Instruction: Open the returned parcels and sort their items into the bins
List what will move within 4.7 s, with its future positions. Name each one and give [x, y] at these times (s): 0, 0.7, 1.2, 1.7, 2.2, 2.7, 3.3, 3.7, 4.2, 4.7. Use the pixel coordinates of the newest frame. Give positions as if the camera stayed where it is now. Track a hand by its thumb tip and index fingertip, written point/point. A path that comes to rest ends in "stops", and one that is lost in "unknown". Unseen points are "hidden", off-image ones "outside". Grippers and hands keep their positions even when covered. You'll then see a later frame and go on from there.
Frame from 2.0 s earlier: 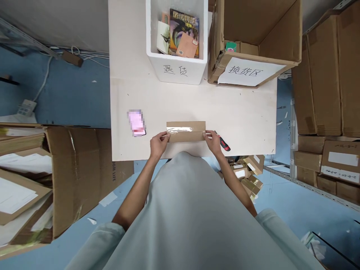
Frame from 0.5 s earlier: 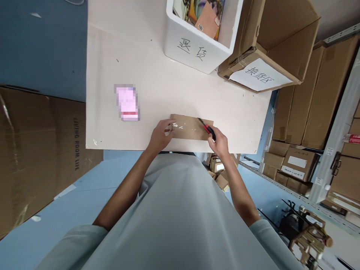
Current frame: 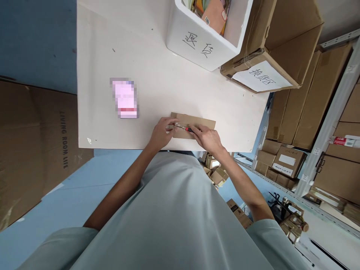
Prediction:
small brown cardboard box: [193, 126] [193, 126] [194, 127] [195, 128] [192, 127] [187, 126] [203, 130] [209, 133] stops
red and black utility knife: [188, 130] [187, 129] [195, 131] [219, 135] [214, 134] [216, 131] [226, 138] [216, 148] [203, 145] [203, 145]
left hand: [176, 129]/[179, 121] [176, 129]/[179, 120] [177, 128]/[178, 121] [180, 128]/[178, 121] [177, 127]/[174, 119] [165, 127]/[166, 118] [185, 134]/[185, 126] [203, 126]/[199, 122] stops
right hand: [191, 133]/[189, 125] [197, 135]/[187, 125] [205, 136]/[197, 128] [228, 140]/[220, 134] [213, 135]/[210, 133] [212, 133]/[207, 132] [224, 139]/[219, 134] [213, 150]/[210, 144] [200, 149]/[199, 137] [201, 148]/[198, 139]

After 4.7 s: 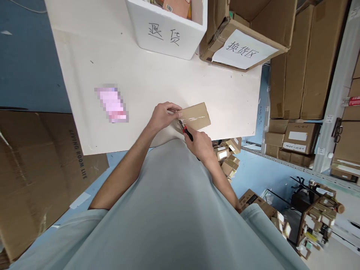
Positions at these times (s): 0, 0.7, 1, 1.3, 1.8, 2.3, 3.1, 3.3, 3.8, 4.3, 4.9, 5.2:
small brown cardboard box: [193, 118] [194, 120] [194, 120] [195, 118] [193, 115] [192, 115] [185, 122] [178, 124] [191, 123] stops
red and black utility knife: [186, 130] [185, 134] [187, 137] [215, 127] [211, 121] [208, 116] [209, 124] [199, 125] [213, 129] [191, 130] [188, 126] [189, 125]
left hand: [182, 114]/[182, 111] [182, 115]/[181, 111] [183, 115]/[180, 111] [189, 113]/[188, 107] [205, 113]/[204, 113] [204, 113]/[205, 112] [183, 125]/[180, 116] [169, 130]/[165, 121] [179, 128]/[169, 119] [181, 130]/[177, 121] stops
right hand: [186, 134]/[183, 127] [187, 139]/[186, 135] [192, 145]/[188, 136] [215, 130]/[212, 127] [213, 124]/[210, 118] [211, 122]/[209, 113] [208, 119]/[206, 119] [199, 118]/[197, 120] [213, 121]/[211, 123] [194, 131]/[189, 127] [197, 128]/[185, 124] [196, 127]/[184, 123]

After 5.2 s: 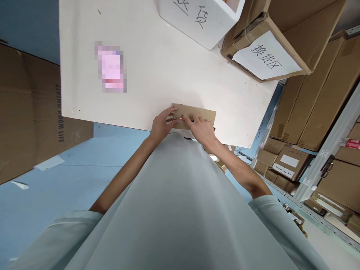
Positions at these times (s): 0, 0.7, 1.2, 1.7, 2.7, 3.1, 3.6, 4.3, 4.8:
small brown cardboard box: [193, 118] [194, 118] [190, 118] [185, 116] [197, 116] [196, 115] [196, 116] [196, 118] [198, 118]
red and black utility knife: [188, 119] [236, 127] [236, 128] [245, 125] [223, 132] [202, 124] [195, 127] [224, 148] [231, 140]
left hand: [179, 120]/[178, 109] [179, 120]/[177, 109] [177, 118]/[170, 107] [163, 115]/[158, 105] [189, 107]/[186, 103] [187, 108]/[186, 105] [186, 108]/[186, 103] [187, 109]/[186, 104] [190, 110]/[185, 105]
right hand: [195, 124]/[184, 115] [225, 129]/[217, 122] [214, 127]/[209, 124] [212, 124]/[208, 123] [190, 132]/[190, 124] [182, 128]/[185, 119] [182, 132]/[180, 129] [185, 139]/[185, 129] [185, 135]/[185, 126]

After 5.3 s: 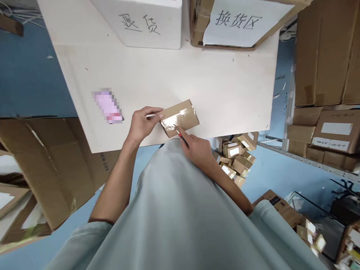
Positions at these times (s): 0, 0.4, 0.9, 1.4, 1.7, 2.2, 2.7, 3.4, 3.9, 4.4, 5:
small brown cardboard box: [179, 119] [179, 116] [177, 117] [178, 118] [169, 122] [162, 125] [178, 116] [180, 117] [180, 114] stops
red and black utility knife: [182, 137] [208, 123] [199, 119] [202, 126] [207, 115] [205, 114] [208, 119] stops
white foam wrapping sheet: hidden hidden hidden hidden hidden hidden hidden [182, 118] [182, 118] [193, 110] [195, 110]
left hand: [166, 114]/[164, 110] [194, 116]/[196, 112] [194, 116]/[196, 114] [193, 116]/[195, 117] [172, 127]/[173, 119] [145, 134]/[146, 124] [155, 123]/[155, 118] [167, 126]/[160, 119] [169, 130]/[159, 114] [185, 120]/[182, 116] [180, 115]/[178, 119]
right hand: [184, 138]/[181, 127] [207, 126]/[208, 117] [199, 121]/[201, 113] [204, 132]/[204, 127] [206, 118]/[207, 114] [203, 117]/[204, 112] [199, 118]/[198, 115] [198, 116]/[200, 109] [197, 92]/[201, 104] [203, 105]/[203, 105] [200, 121]/[197, 115]

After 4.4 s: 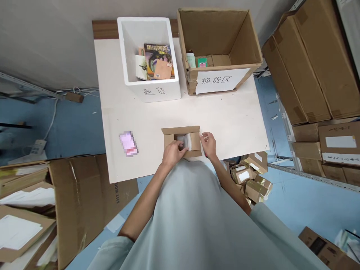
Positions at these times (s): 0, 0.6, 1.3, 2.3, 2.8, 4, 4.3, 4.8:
small brown cardboard box: [182, 143] [182, 142] [185, 144] [185, 144] [168, 136] [159, 124] [159, 127] [159, 127]
white foam wrapping sheet: [184, 142] [189, 141] [203, 117] [228, 141] [224, 143] [223, 140] [220, 133] [207, 133]
left hand: [186, 148]/[183, 145] [182, 145]/[181, 148] [184, 135]/[181, 139] [180, 139]/[175, 132] [155, 144]/[156, 144] [183, 137]/[187, 132] [187, 140]/[190, 136] [196, 146]/[195, 141]
right hand: [200, 135]/[200, 135] [200, 148]/[196, 143] [206, 135]/[202, 132] [224, 144]/[227, 142] [185, 137]/[185, 133] [220, 144]/[222, 146] [216, 138]/[218, 140] [211, 136]/[214, 135]

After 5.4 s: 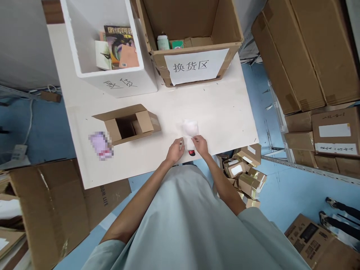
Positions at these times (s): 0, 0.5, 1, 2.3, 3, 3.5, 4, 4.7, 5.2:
white foam wrapping sheet: [190, 131] [192, 130] [193, 127] [206, 136] [211, 137] [207, 133] [191, 135] stops
small peach-pink booklet: hidden hidden hidden [187, 129] [185, 130] [186, 133] [174, 127] [114, 126] [112, 134]
left hand: [183, 145]/[184, 138] [192, 143]/[195, 136] [193, 135]/[193, 132] [179, 137]/[179, 132] [182, 143]/[185, 139] [179, 140]/[180, 140] [163, 134]/[168, 131] [115, 141]/[125, 131] [106, 138]/[110, 123]
right hand: [192, 138]/[191, 139] [214, 133]/[213, 130] [195, 135]/[195, 135] [189, 137]/[189, 135] [189, 128]/[189, 132] [188, 133]/[187, 134] [183, 124]/[185, 125] [127, 135]/[134, 123] [117, 133]/[125, 128]

